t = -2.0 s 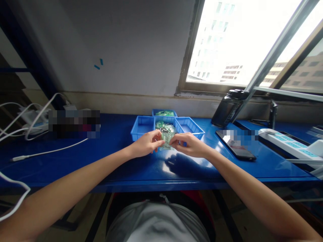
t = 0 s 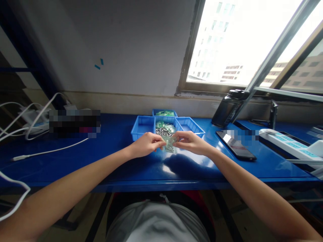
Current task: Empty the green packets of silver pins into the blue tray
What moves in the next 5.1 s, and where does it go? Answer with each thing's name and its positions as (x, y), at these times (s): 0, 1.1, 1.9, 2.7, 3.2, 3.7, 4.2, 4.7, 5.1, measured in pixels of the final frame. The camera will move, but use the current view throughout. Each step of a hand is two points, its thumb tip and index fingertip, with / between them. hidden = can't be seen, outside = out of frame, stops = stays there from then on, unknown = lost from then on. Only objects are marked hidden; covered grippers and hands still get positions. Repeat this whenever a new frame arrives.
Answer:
left hand: (168, 144)/(165, 150) (166, 143)/(169, 144) (166, 140)/(167, 143) (168, 142)/(168, 144) (168, 143)/(163, 148) (168, 142)/(163, 149) (170, 146)/(170, 145) (166, 148)/(169, 142) (164, 146)/(167, 144)
right hand: (173, 145)/(172, 144) (172, 146)/(179, 146) (173, 141)/(175, 142) (174, 138)/(179, 146) (172, 144)/(175, 145) (171, 143)/(173, 138) (171, 145)/(171, 147) (171, 145)/(170, 144) (172, 147)/(169, 144)

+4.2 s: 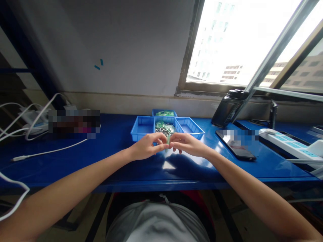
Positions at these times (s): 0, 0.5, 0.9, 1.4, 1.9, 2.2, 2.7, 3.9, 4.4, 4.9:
left hand: (169, 146)/(169, 146) (165, 148)/(168, 142) (163, 146)/(166, 144) (162, 147)/(164, 146) (163, 146)/(165, 146) (163, 145)/(165, 145) (164, 144)/(166, 145) (169, 148)/(171, 141) (169, 145)/(163, 145) (169, 144)/(164, 144)
right hand: (170, 145)/(170, 147) (170, 145)/(169, 144) (171, 147)/(168, 144) (171, 150)/(167, 138) (170, 152)/(165, 140) (169, 147)/(165, 142) (171, 144)/(165, 144) (172, 141)/(171, 137) (172, 141)/(172, 142) (173, 140)/(173, 137)

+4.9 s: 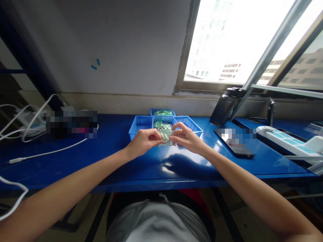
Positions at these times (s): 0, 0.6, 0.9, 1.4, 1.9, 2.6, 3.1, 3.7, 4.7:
small green plastic packet: (166, 136) (167, 133) (164, 136) (170, 122) hidden hidden hidden hidden hidden
small green plastic packet: hidden hidden hidden hidden hidden (158, 123) (162, 115) (164, 140) (165, 149)
left hand: (166, 143)/(161, 143) (160, 127)/(162, 134) (162, 136)/(161, 128) (158, 144)/(161, 142) (159, 149)/(160, 148) (160, 150)/(159, 150) (159, 146)/(157, 148) (164, 146)/(161, 149) (164, 153)/(162, 150)
right hand: (170, 139)/(170, 135) (173, 133)/(172, 133) (169, 137)/(169, 137) (173, 119)/(171, 116) (164, 113)/(164, 115) (158, 124)/(160, 121) (165, 117)/(162, 109) (170, 144)/(169, 142) (169, 154)/(165, 150)

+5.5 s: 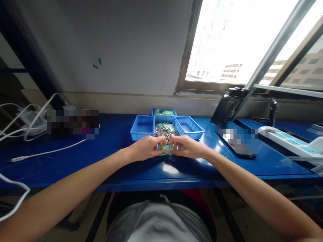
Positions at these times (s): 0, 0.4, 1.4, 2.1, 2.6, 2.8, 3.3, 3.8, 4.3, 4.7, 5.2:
small green plastic packet: (168, 148) (168, 148) (167, 150) (167, 149) (167, 141) stops
left hand: (165, 153)/(165, 148) (164, 153)/(165, 150) (164, 152)/(163, 151) (164, 150)/(164, 148) (164, 143)/(165, 136) (159, 144)/(163, 143) (160, 146)/(166, 141) (163, 144)/(163, 145) (162, 141)/(160, 145) (163, 142)/(160, 144) (164, 142)/(159, 147)
right hand: (171, 154)/(170, 149) (171, 154)/(169, 149) (170, 153)/(171, 150) (170, 153)/(174, 153) (170, 145)/(178, 151) (169, 145)/(177, 151) (170, 144)/(177, 151) (171, 140)/(177, 150) (171, 145)/(176, 148) (171, 142)/(175, 150) (171, 143)/(178, 154)

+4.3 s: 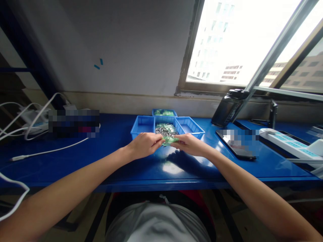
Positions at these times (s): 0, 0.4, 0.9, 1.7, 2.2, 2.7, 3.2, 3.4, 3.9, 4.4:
left hand: (163, 141)/(161, 145) (164, 142)/(161, 145) (164, 142)/(160, 147) (165, 143)/(161, 147) (170, 151)/(168, 150) (164, 143)/(167, 139) (158, 144)/(165, 142) (162, 143)/(165, 142) (162, 141)/(165, 139) (165, 140)/(162, 145)
right hand: (171, 146)/(176, 148) (172, 143)/(176, 151) (171, 143)/(179, 154) (171, 144)/(181, 149) (169, 151)/(172, 151) (173, 140)/(176, 148) (173, 139)/(176, 147) (174, 139)/(177, 147) (174, 139)/(180, 149) (179, 142)/(180, 142)

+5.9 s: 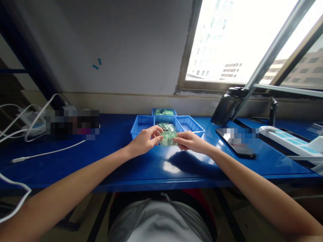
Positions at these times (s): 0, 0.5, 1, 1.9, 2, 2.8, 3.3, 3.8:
small green plastic packet: (168, 138) (168, 137) (169, 133) (174, 122) (173, 117) hidden hidden hidden
left hand: (164, 138)/(164, 135) (159, 140)/(164, 136) (162, 135)/(161, 136) (161, 139)/(160, 141) (161, 142)/(160, 144) (161, 148)/(159, 149) stops
right hand: (173, 140)/(181, 148) (173, 136)/(181, 147) (175, 139)/(175, 132) (180, 123)/(180, 127) (180, 117)/(180, 120) (166, 117)/(166, 117) (175, 130)/(165, 126) (172, 119)/(167, 118)

